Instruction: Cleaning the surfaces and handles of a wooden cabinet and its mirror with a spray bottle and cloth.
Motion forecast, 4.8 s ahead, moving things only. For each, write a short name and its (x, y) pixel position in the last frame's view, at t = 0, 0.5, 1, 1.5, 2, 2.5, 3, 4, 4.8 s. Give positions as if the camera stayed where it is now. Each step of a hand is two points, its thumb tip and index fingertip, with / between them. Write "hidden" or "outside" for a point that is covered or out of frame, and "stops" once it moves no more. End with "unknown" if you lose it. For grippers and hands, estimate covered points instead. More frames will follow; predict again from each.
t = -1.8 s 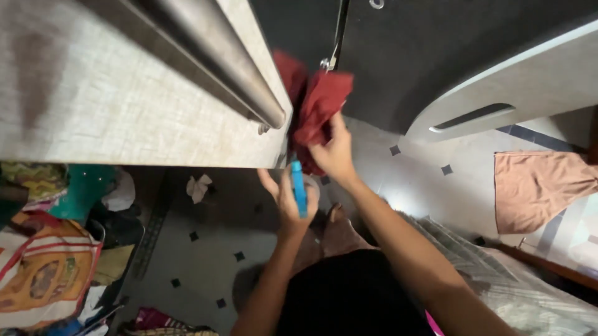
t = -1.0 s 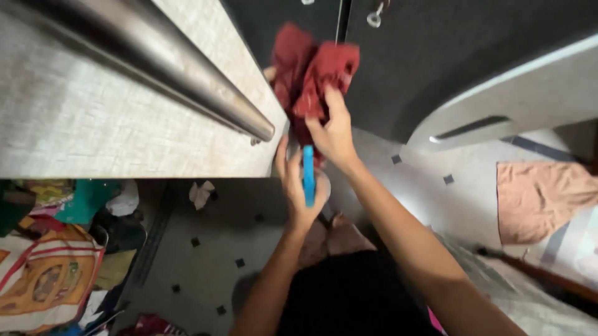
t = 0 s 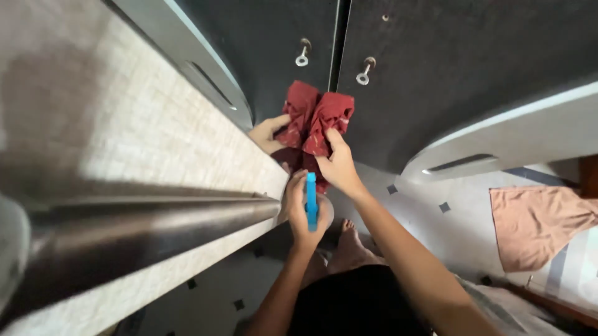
red cloth: (329, 121) (345, 109) (342, 103) (340, 96) (342, 94) (342, 101) (345, 103) (325, 105) (279, 236)
spray bottle with blue trigger: (314, 205) (323, 190) (321, 174) (318, 174) (318, 176) (322, 185) (321, 192) (308, 209) (276, 294)
mirrored wooden cabinet door with metal handle: (192, 140) (204, 147) (196, 172) (190, 182) (187, 188) (192, 185) (194, 177) (197, 152) (177, 174)
left hand: (317, 197)/(305, 175) (325, 182)/(311, 154) (323, 165)/(310, 139) (322, 166)/(307, 141) (322, 167)/(307, 145) (327, 176)/(313, 155) (326, 185)/(312, 165) (312, 200)/(296, 182) (277, 277)/(257, 269)
right hand: (315, 148)/(316, 132) (332, 131)/(334, 120) (327, 126)/(329, 114) (326, 124)/(327, 106) (323, 124)/(326, 107) (326, 125)/(345, 92) (332, 124)/(352, 84) (316, 132)/(330, 87) (289, 256)/(276, 225)

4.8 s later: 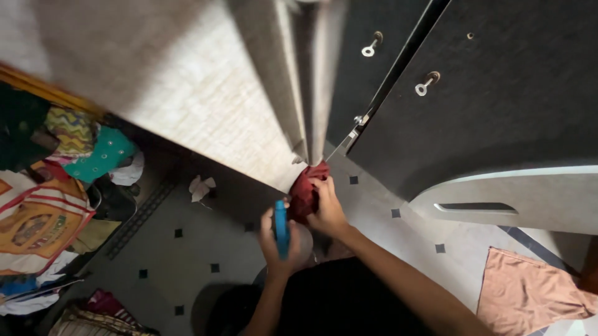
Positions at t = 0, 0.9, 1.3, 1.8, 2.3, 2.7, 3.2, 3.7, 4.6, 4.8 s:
red cloth: (306, 189) (276, 228) (342, 255) (423, 312) (445, 329) (448, 330) (431, 292) (438, 257) (394, 202) (398, 200)
spray bottle with blue trigger: (284, 233) (225, 278) (286, 304) outside outside outside outside (401, 322) (374, 312) (370, 308)
mirrored wooden cabinet door with metal handle: (248, 93) (411, 264) stops
left hand: (292, 220)/(279, 204) (236, 274)/(242, 246) (312, 306)/(319, 296) outside outside outside outside/(414, 319) (425, 301)/(420, 274) (390, 285)/(378, 260) (385, 285)/(376, 258)
right hand: (306, 211)/(309, 179) (286, 237)/(286, 211) (353, 272)/(362, 244) (433, 328)/(446, 301) outside/(469, 320) outside/(471, 319) (445, 307)/(457, 278) (450, 264)/(465, 235) (366, 239)/(381, 200) (379, 235)/(388, 195)

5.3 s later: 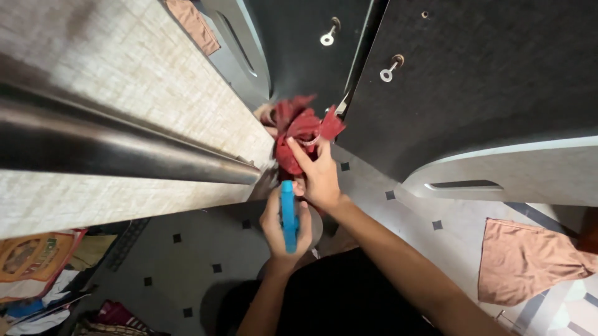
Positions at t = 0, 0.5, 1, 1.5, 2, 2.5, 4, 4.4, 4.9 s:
red cloth: (305, 138) (310, 140) (311, 151) (313, 149) (329, 138) (356, 97) (357, 81) (353, 93) (368, 79)
spray bottle with blue trigger: (292, 220) (291, 221) (291, 217) (291, 217) (303, 219) (322, 185) (316, 186) (315, 186) (312, 189)
left hand: (301, 203)/(293, 184) (301, 205)/(292, 188) (301, 203)/(295, 188) (301, 203)/(293, 186) (316, 206)/(313, 189) (339, 172)/(327, 144) (328, 176)/(320, 150) (329, 176)/(321, 149) (324, 179)/(321, 155)
right hand: (295, 176)/(288, 144) (302, 172)/(291, 145) (306, 181)/(297, 155) (307, 181)/(297, 156) (321, 158)/(319, 128) (353, 105)/(371, 74) (356, 87)/(363, 47) (350, 86)/(365, 52) (383, 57)/(389, 33)

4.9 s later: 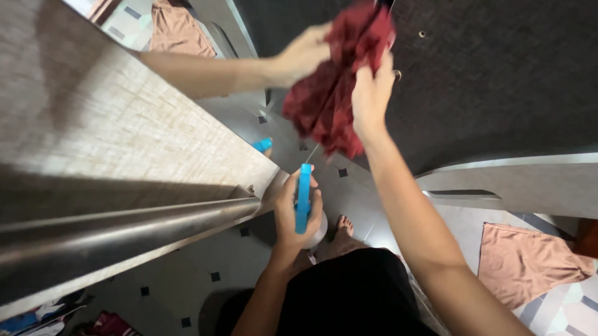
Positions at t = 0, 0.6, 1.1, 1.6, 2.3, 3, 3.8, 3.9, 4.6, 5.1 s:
red cloth: (351, 84) (356, 79) (346, 109) (356, 75) (341, 103) (330, 135) (300, 147) (295, 148) (299, 156) (333, 194)
spray bottle with blue trigger: (305, 203) (302, 205) (302, 206) (300, 208) (302, 209) (305, 192) (276, 204) (274, 207) (253, 212) (282, 212)
mirrored wooden cabinet door with metal handle: (173, 149) (173, 149) (173, 149) (173, 149) (173, 149) (173, 149) (173, 149) (173, 149) (270, 79) (384, 118)
left hand: (316, 192)/(311, 167) (313, 193)/(308, 170) (313, 193)/(308, 171) (311, 196)/(305, 171) (319, 198)/(314, 175) (314, 182)/(305, 159) (283, 192)/(270, 173) (278, 193)/(266, 175) (266, 199)/(257, 180) (295, 207)/(294, 184)
right hand: (364, 62)/(369, 36) (380, 41)/(377, 17) (361, 70)/(363, 39) (384, 30)/outside (340, 112)/(353, 81) (326, 142)/(336, 124) (294, 165)/(303, 135) (285, 164)/(294, 137) (280, 173)/(296, 159) (313, 211)/(323, 196)

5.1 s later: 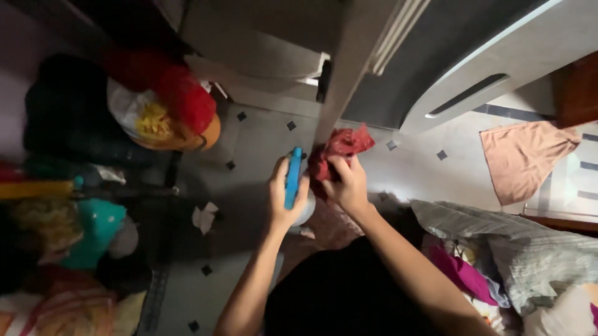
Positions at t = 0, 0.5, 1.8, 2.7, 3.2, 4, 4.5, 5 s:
red cloth: (336, 152) (354, 172) (356, 52) (387, 118) (412, 106) (424, 96) (382, 93) (352, 120)
spray bottle with blue trigger: (294, 185) (411, 130) (337, 7) outside outside outside outside hidden
mirrored wooden cabinet door with metal handle: (360, 56) (500, 75) (500, 86) (445, 35) (442, 29) (440, 17) outside (267, 2)
left hand: (305, 176)/(296, 155) (342, 140)/(343, 119) (324, 47)/(320, 42) (376, 99)/(378, 91) (381, 101)/(387, 97) (372, 103)/(382, 96) (355, 102)/(359, 88) (316, 142)/(323, 126)
right hand: (323, 175)/(328, 157) (342, 195)/(342, 180) (360, 54)/(373, 43) (383, 126)/(398, 109) (391, 117)/(418, 104) (407, 113)/(431, 89) (378, 119)/(388, 91) (337, 146)/(334, 142)

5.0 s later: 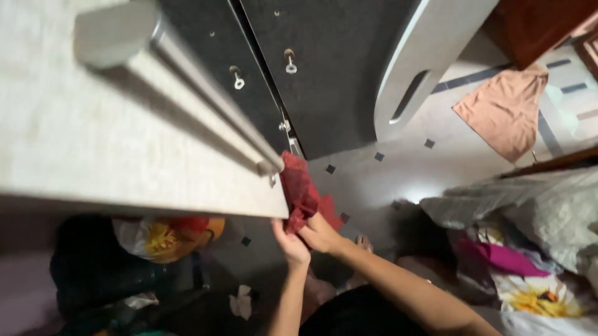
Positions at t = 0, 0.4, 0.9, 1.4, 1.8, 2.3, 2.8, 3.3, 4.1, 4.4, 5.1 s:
red cloth: (301, 191) (304, 210) (282, 223) (184, 249) (231, 232) (266, 225) (215, 283) (202, 286) (232, 268) (237, 268) (202, 274)
mirrored wooden cabinet door with metal handle: (192, 121) (190, 164) (169, 171) (97, 191) (69, 246) (141, 209) (52, 248) (76, 220) (72, 208) (79, 164) (81, 166)
left hand: (276, 219)/(281, 200) (269, 244)/(273, 222) (259, 257)/(248, 238) (166, 278)/(158, 258) (206, 322)/(121, 327) outside/(213, 229) outside/(147, 254) outside/(184, 266) outside/(177, 237) (158, 327)/(200, 237) (148, 303)/(190, 217)
right hand: (293, 220)/(290, 216) (299, 237)/(284, 215) (293, 243)/(270, 224) (203, 277)/(178, 255) (236, 255)/(230, 226) (251, 272)/(244, 240) (207, 307)/(188, 292) (204, 291)/(166, 255) (224, 289)/(208, 245) (208, 266)/(193, 244) (173, 288)/(172, 248)

